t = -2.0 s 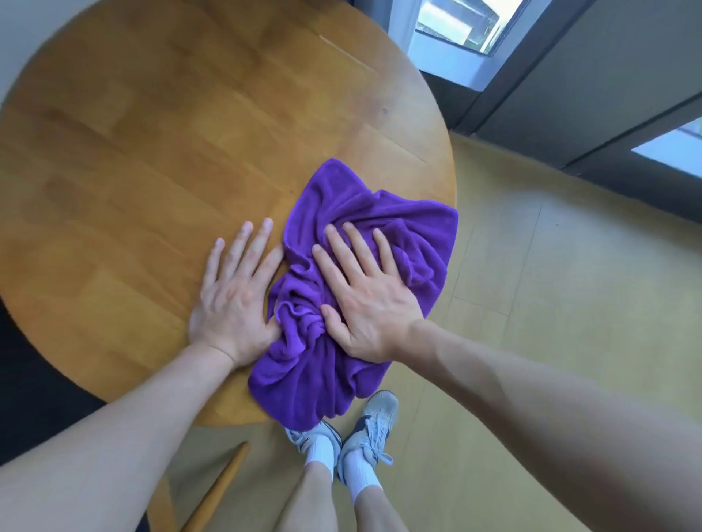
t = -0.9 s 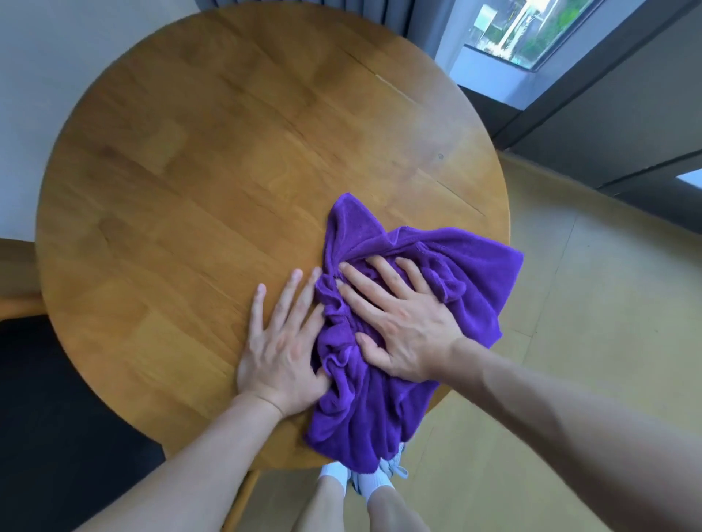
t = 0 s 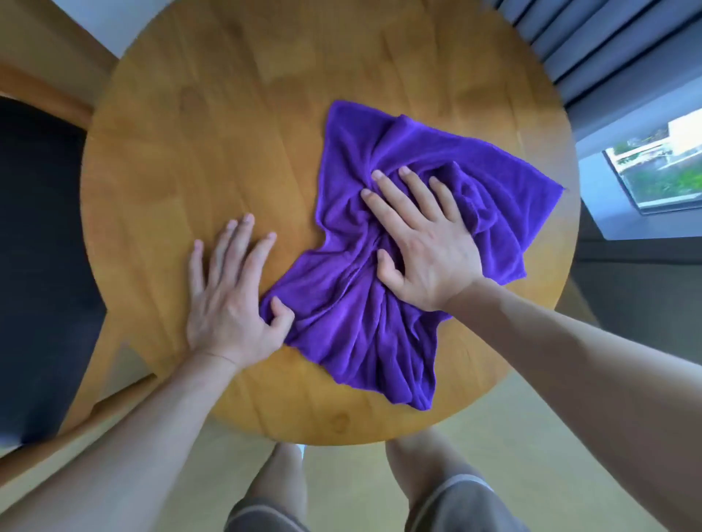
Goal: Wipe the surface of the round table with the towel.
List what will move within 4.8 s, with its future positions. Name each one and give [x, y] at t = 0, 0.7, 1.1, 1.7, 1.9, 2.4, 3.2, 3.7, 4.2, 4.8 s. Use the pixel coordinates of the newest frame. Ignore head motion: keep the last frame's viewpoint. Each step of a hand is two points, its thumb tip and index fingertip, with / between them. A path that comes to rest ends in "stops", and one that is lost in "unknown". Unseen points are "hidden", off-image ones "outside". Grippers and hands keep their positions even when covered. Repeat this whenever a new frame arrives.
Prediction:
purple towel: [404, 247] [360, 318] [401, 342] [332, 362] [282, 369] [194, 321] [136, 183] [175, 201] [268, 40] [404, 69]
left hand: [273, 302]/[267, 232] [340, 369]/[302, 324] [411, 433]/[349, 351] [317, 427]/[280, 382] [266, 420]/[228, 378] [142, 366]/[129, 328] [122, 242]/[81, 170] [164, 276]/[146, 221] [261, 85]/outside [378, 118]/[352, 29]
right hand: [380, 248]/[374, 189] [380, 331]/[355, 275] [437, 377]/[402, 309] [355, 433]/[302, 331] [296, 439]/[250, 329] [188, 387]/[143, 287] [98, 228]/[88, 123] [173, 258]/[150, 166] [260, 47]/outside [416, 89]/[453, 14]

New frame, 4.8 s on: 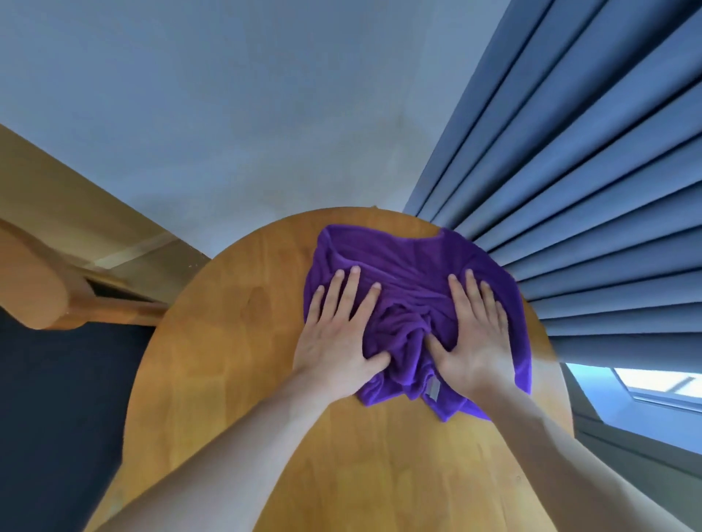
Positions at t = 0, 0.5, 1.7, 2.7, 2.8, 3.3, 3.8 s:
purple towel: [415, 316] [302, 285] [225, 492] outside outside [483, 501] [504, 444]
left hand: [392, 354]/[375, 282] [276, 329]/[246, 266] outside outside outside outside/[467, 525] outside/[494, 467]
right hand: [424, 332]/[454, 276] [297, 290]/[304, 227] [243, 521]/[181, 465] outside outside outside/[487, 460] [535, 457]/[504, 388]

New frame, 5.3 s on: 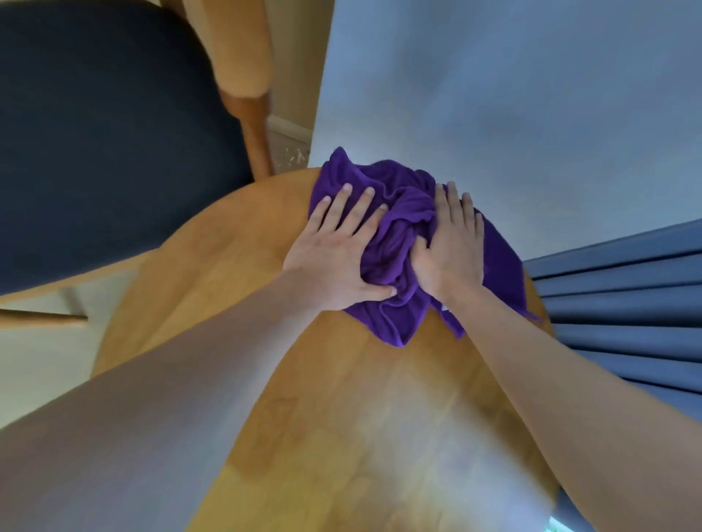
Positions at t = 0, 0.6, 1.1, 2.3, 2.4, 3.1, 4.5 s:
purple towel: [411, 247] [260, 273] [214, 397] outside outside [492, 422] [322, 262]
left hand: [397, 289]/[383, 200] [212, 323]/[159, 239] [191, 499]/[108, 450] outside outside [496, 504]/[474, 408] [276, 322]/[258, 257]
right hand: [421, 235]/[445, 187] [239, 278]/[259, 211] [193, 431]/[178, 348] outside/[376, 514] outside/[401, 509] [500, 444]/[500, 375] [307, 265]/[336, 205]

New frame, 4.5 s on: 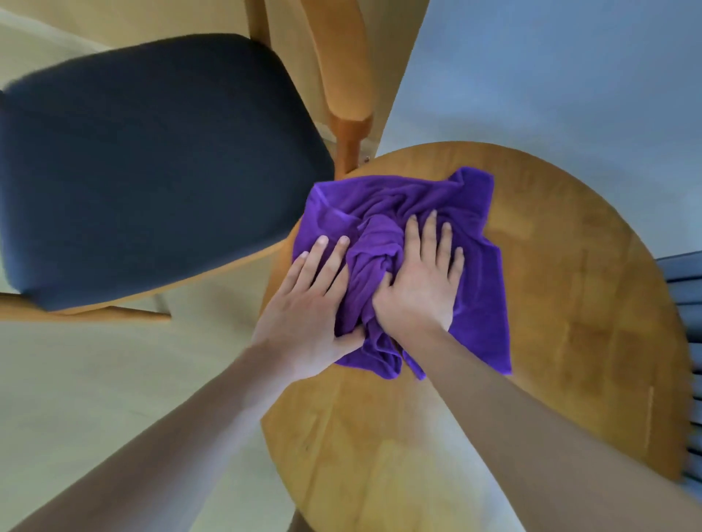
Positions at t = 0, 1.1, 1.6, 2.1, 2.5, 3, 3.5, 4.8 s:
purple towel: [406, 269] [454, 218] [588, 243] [637, 288] [594, 249] [443, 237] [490, 238] [394, 291]
left hand: [364, 325]/[344, 264] [446, 267]/[423, 183] [586, 278]/[578, 180] [619, 322]/[629, 247] [431, 241]/[428, 180] [377, 257]/[370, 206] [374, 264]/[373, 206] [319, 349]/[324, 280]
right hand: [391, 272]/[417, 215] [468, 206]/[484, 159] [600, 247]/[625, 211] [641, 301]/[665, 268] [580, 205]/[598, 190] [409, 243]/[408, 202] [473, 205]/[493, 174] [348, 290]/[357, 239]

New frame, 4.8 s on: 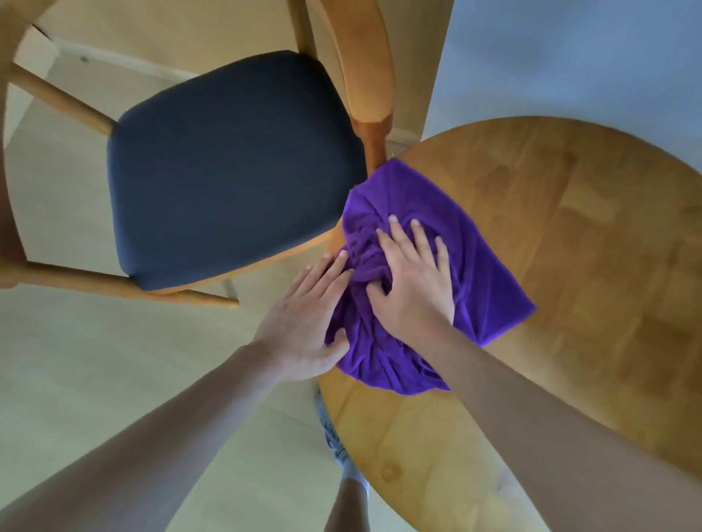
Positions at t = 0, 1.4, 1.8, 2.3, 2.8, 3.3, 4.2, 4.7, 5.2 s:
purple towel: [417, 280] [399, 345] [390, 326] [454, 412] [477, 418] [502, 459] [610, 463] [609, 453] [677, 416]
left hand: [343, 329]/[350, 268] [328, 301]/[398, 220] [328, 270]/[403, 218] unknown
right hand: [372, 278]/[383, 231] [377, 348]/[394, 289] [363, 333]/[389, 292] [449, 432]/[443, 364] [394, 404]/[458, 364] [470, 475]/[503, 414] [589, 444]/[645, 450] [552, 434]/[595, 390] [663, 393]/outside

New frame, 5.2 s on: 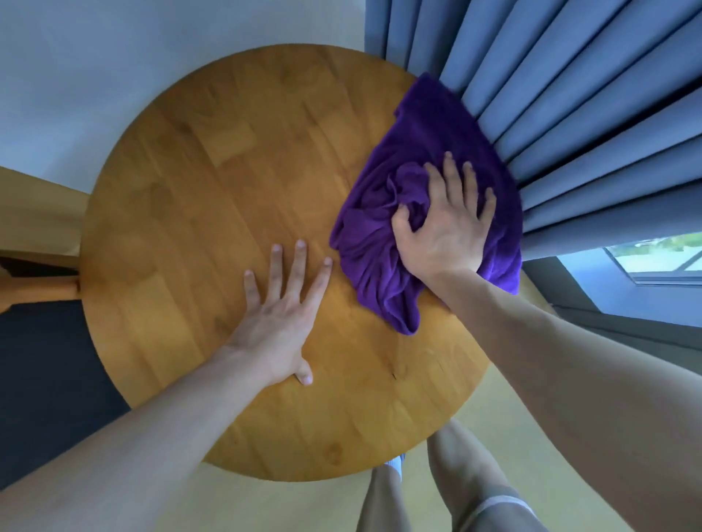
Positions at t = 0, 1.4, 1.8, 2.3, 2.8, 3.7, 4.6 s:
purple towel: [428, 206] [358, 139] [296, 132] [301, 121] [288, 127] [328, 132] [224, 173]
left hand: [314, 384]/[321, 254] [236, 239]/[191, 118] [240, 238]/[190, 122] [243, 237]/[191, 122] [244, 240]/[195, 124] [241, 241]/[199, 118] [219, 256]/[119, 206]
right hand: [404, 205]/[431, 167] [336, 118]/[372, 88] [266, 130]/[281, 87] [275, 101]/[312, 74] [255, 138]/[256, 83] [338, 141]/[322, 92] [201, 209]/[175, 172]

